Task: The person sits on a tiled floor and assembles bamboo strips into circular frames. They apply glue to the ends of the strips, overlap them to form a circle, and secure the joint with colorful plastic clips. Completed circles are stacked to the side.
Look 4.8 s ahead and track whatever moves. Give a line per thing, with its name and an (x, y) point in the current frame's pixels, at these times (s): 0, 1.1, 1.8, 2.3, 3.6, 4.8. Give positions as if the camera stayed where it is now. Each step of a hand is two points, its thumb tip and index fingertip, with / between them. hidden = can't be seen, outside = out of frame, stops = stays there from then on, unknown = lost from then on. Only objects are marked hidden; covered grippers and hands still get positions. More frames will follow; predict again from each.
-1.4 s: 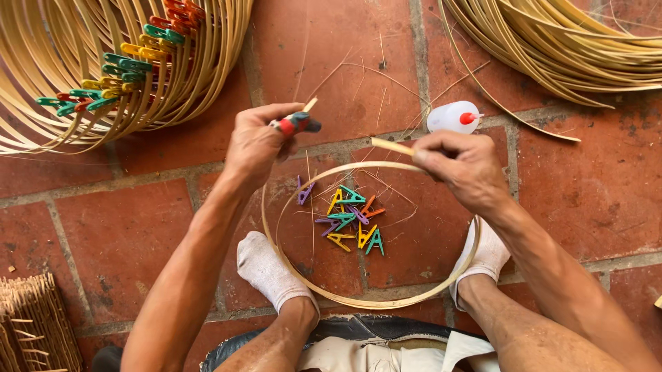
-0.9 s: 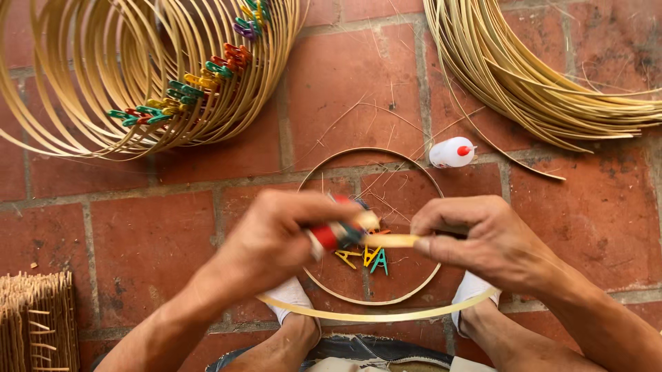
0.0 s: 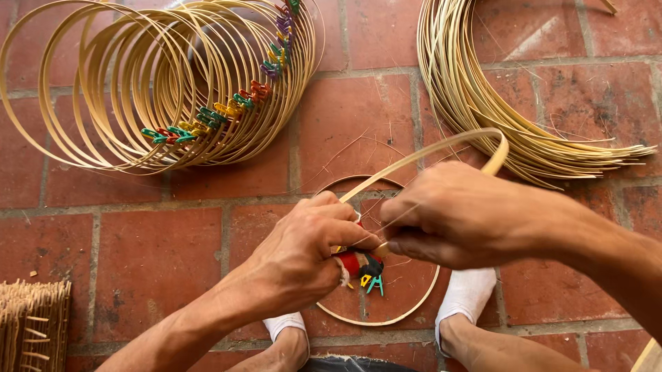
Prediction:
bamboo strip hoop: (450, 142) (363, 169) (376, 145) (386, 147) (340, 176) (377, 154)
white glue bottle with red nozzle: (440, 186) (440, 186) (464, 221) (475, 233) (468, 203) (468, 203)
orange plastic clip: (374, 249) (374, 249) (374, 249) (374, 249) (374, 249) (391, 269)
left hand: (356, 259)/(375, 249) (372, 241)/(376, 230) (383, 256)/(379, 211) (388, 258)/(384, 217) (337, 256)/(341, 222) (352, 272)/(357, 243)
right hand: (398, 252)/(411, 247) (451, 212)/(473, 193) (459, 248)/(469, 194) (483, 269)/(467, 205) (434, 257)/(441, 244) (415, 247)/(401, 224)

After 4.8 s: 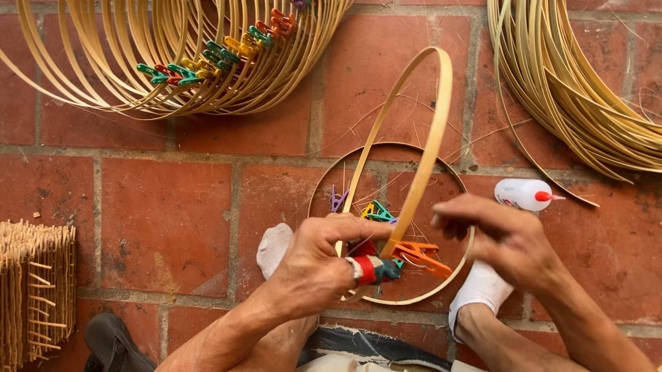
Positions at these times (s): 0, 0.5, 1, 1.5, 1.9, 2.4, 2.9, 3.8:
bamboo strip hoop: (437, 129) (437, 129) (472, 85) (425, 94) outside (18, 72) hidden hidden
orange plastic clip: (421, 256) (418, 254) (440, 286) (427, 232) (68, 35) hidden hidden hidden
purple plastic clip: hidden hidden (418, 249) (339, 196) outside (152, 72) (141, 74) (120, 78)
thin curved bamboo strip: (519, 143) (519, 143) (519, 143) (519, 143) (519, 143) (519, 143) (537, 120) (348, 313)
left hand: (387, 271)/(396, 236) (383, 265)/(383, 246) (403, 286)/(410, 273) (363, 248)/(365, 219) outside/(8, 51) (141, 83)/(145, 83) unknown
right hand: (459, 242)/(445, 213) (405, 213)/(404, 214) (422, 268)/(387, 201) (427, 206)/(423, 105) (492, 219)/(490, 210) (503, 236)/(497, 230) (568, 187)/(557, 199) (527, 240)/(528, 227)

